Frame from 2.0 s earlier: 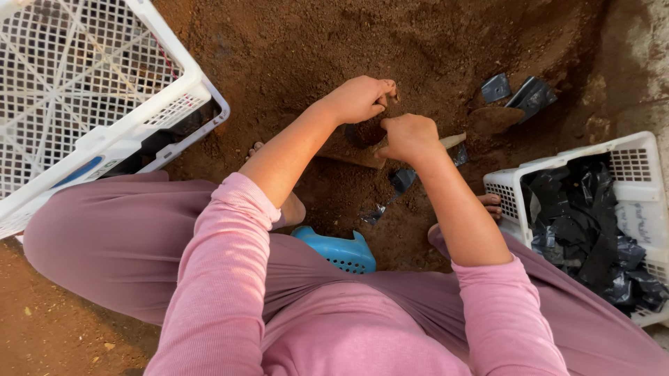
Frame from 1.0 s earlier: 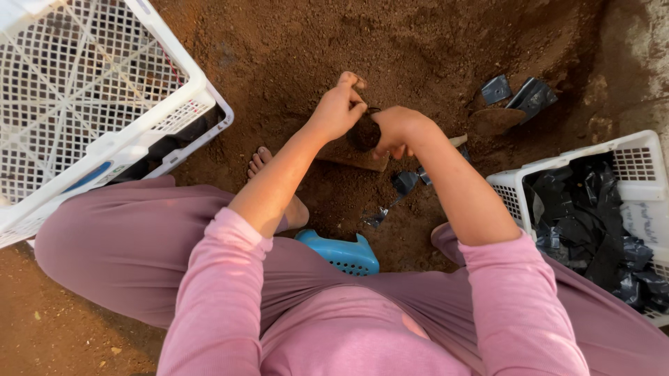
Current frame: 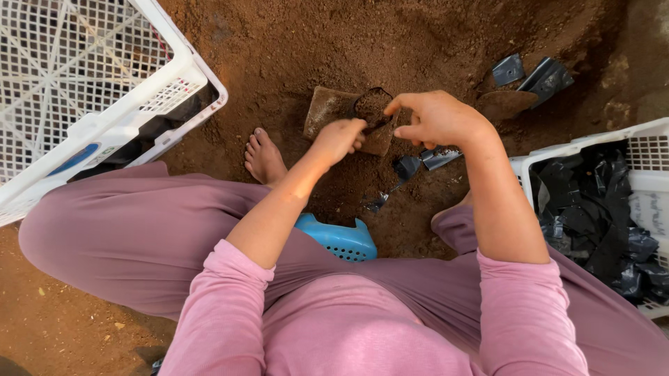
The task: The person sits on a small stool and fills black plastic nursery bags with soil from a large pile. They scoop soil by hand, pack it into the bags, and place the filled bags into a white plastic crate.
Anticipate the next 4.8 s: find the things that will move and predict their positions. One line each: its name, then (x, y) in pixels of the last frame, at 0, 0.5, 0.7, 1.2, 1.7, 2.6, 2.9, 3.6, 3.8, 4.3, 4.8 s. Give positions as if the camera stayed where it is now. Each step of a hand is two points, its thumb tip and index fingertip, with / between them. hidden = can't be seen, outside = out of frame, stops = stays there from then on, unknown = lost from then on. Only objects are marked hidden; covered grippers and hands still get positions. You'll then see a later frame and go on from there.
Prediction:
black nursery bag: (373, 110) (374, 117) (375, 116) (379, 120) (378, 121) (375, 114) (380, 117) (380, 117) (380, 117) (372, 118) (365, 124)
left hand: (360, 121)/(360, 137) (367, 133)/(368, 148) (368, 136)/(368, 152) (370, 101)/(348, 106) (364, 109)/(361, 107) (360, 109)/(355, 114) (354, 78)/(346, 91) (412, 42)/(392, 44) (395, 33)/(385, 29) (360, 117)/(365, 99) (331, 103)/(325, 103)
right hand: (396, 139)/(386, 114) (383, 150)/(381, 140) (381, 153)/(383, 147) (404, 108)/(409, 127) (395, 120)/(400, 133) (395, 108)/(402, 122) (435, 89)/(429, 105) (433, 43)/(422, 50) (462, 38)/(440, 38) (423, 48)/(410, 59) (386, 89)/(389, 87)

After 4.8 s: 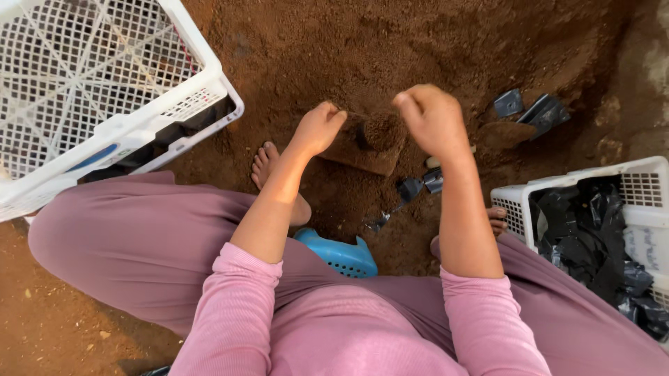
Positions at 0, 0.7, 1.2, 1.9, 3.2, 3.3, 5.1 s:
black nursery bag: (378, 132) (384, 123) (386, 121) (381, 126) (386, 129) (388, 126) outside
left hand: (345, 109)/(339, 109) (368, 119)/(361, 121) (367, 115)/(362, 118) (356, 120)/(356, 134) (371, 124)/(364, 127) (369, 124)/(362, 128) outside
right hand: (402, 99)/(405, 98) (400, 118)/(408, 127) (407, 118)/(410, 128) (417, 117)/(412, 115) (404, 124)/(410, 132) (405, 125)/(410, 133) (352, 136)/(352, 149)

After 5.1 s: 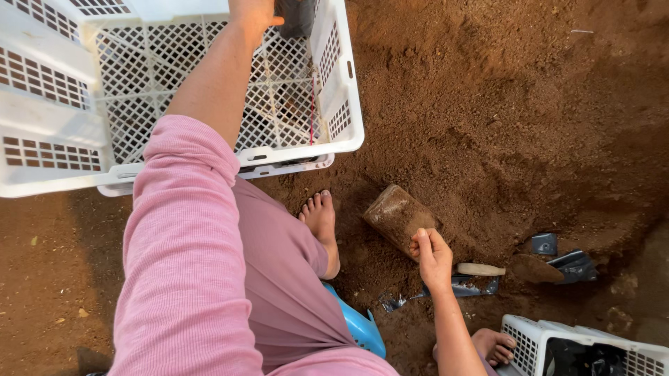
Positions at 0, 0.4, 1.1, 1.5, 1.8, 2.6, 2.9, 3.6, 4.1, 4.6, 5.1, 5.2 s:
black nursery bag: (294, 17) (297, 25) (313, 16) (324, 11) stops
black nursery bag: (473, 286) (473, 286) (473, 286) (503, 289) (536, 254) (516, 213) (511, 229) (508, 220) (505, 220) (498, 223) (484, 220) (480, 214)
left hand: outside (280, 17)/(272, 7) (442, 108)/(454, 90) (454, 250)/(462, 229) (506, 262)/(495, 242) (513, 226)/(521, 230) (530, 251)/(522, 243) (507, 222)/(505, 211) (505, 224)/(505, 204) (504, 222)/(496, 207) (490, 213)/(475, 213) (487, 210)/(472, 211)
right hand: (422, 232)/(415, 241) (414, 233)/(408, 242) (519, 275)/(526, 275) (507, 285)/(537, 297) (563, 265)/(598, 268) (531, 243)/(537, 239) (532, 242)/(527, 246) (546, 252)/(556, 258) (542, 244)/(559, 251) (527, 236)/(550, 248) (513, 233)/(527, 251) (512, 232)/(525, 253)

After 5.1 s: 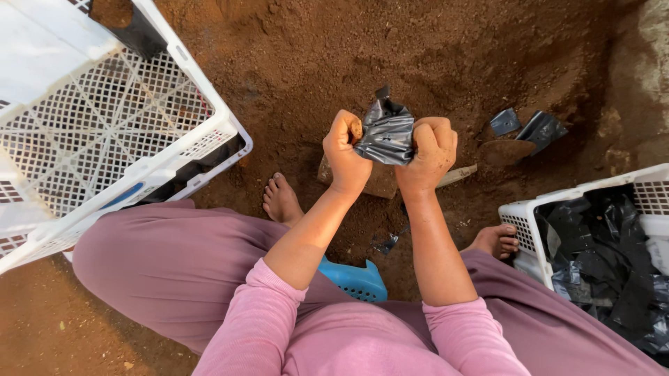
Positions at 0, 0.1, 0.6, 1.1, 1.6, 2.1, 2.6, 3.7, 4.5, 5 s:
black nursery bag: (386, 132) (380, 128) (391, 129) (382, 120) (393, 112) (387, 135) (387, 131) (389, 147) (398, 137) (378, 110)
wooden-handled trowel: (484, 162) (484, 162) (484, 162) (484, 162) (484, 162) (484, 162) (484, 162) (484, 162) (497, 166) (490, 173)
left hand: (370, 123)/(353, 131) (367, 122)/(350, 130) (375, 130)/(360, 139) (364, 122)/(351, 129) (381, 127)/(356, 108) (374, 131)/(356, 124) (373, 129)/(357, 135) (376, 149)/(374, 135) (382, 133)/(391, 122) (366, 112)/(374, 91)
right hand: (398, 130)/(413, 140) (398, 129)/(413, 142) (404, 127)/(418, 139) (393, 127)/(405, 132) (395, 131)/(406, 126) (397, 125)/(419, 130) (396, 125)/(416, 136) (404, 153)/(411, 148) (463, 153)/(454, 164) (462, 113)/(443, 112)

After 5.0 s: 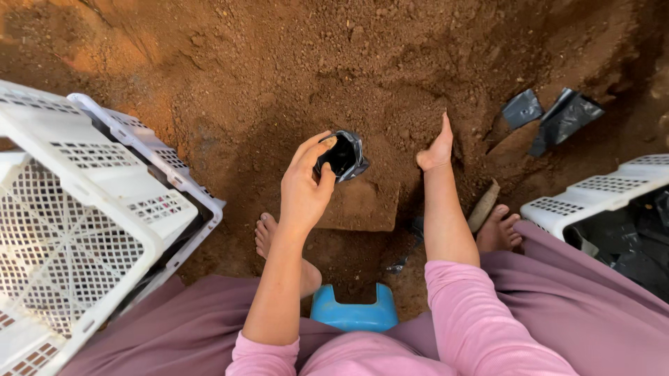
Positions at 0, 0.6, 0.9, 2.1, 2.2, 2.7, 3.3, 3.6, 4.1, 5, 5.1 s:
black nursery bag: (342, 156) (329, 155) (340, 146) (362, 165) (360, 168) (338, 192) (341, 199) (356, 192) (341, 211) (354, 208) (353, 207)
left hand: (326, 167)/(330, 143) (314, 165)/(316, 144) (326, 157)/(330, 136) (345, 178)/(354, 150) (340, 180)/(350, 150) (321, 192)/(327, 164) (333, 207)/(340, 174) (340, 204)/(349, 178) (317, 190)/(312, 187) (294, 195)/(335, 167) (294, 197)/(336, 169)
right hand: (447, 116)/(428, 113) (438, 104)/(411, 98) (450, 112)/(411, 101) (398, 151)/(383, 138) (397, 154)/(383, 144) (359, 208)/(362, 208) (388, 174)/(393, 165) (382, 164)/(387, 149) (350, 194)/(364, 184) (358, 210)/(355, 198) (361, 210)/(356, 197)

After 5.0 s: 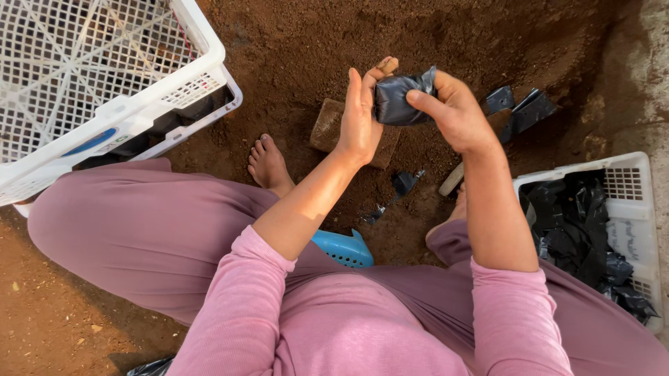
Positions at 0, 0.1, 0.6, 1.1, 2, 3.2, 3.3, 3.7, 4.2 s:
black nursery bag: (402, 99) (402, 98) (401, 104) (397, 108) (424, 104) (406, 115) (405, 117) (452, 125) (415, 111)
left hand: (352, 70)/(392, 61) (352, 71)/(394, 61) (351, 77)/(394, 71) (346, 74)/(394, 76) (378, 83)/(409, 68) (380, 101)/(406, 95) (382, 106)/(411, 107) (407, 173)/(416, 145) (363, 69)/(366, 45)
right hand: (410, 96)/(406, 89) (412, 99)/(407, 90) (407, 92)/(403, 94) (397, 121)/(412, 114) (428, 98)/(427, 93) (403, 127)/(408, 118) (410, 125)/(419, 116) (467, 111)/(472, 114) (415, 116)/(423, 118)

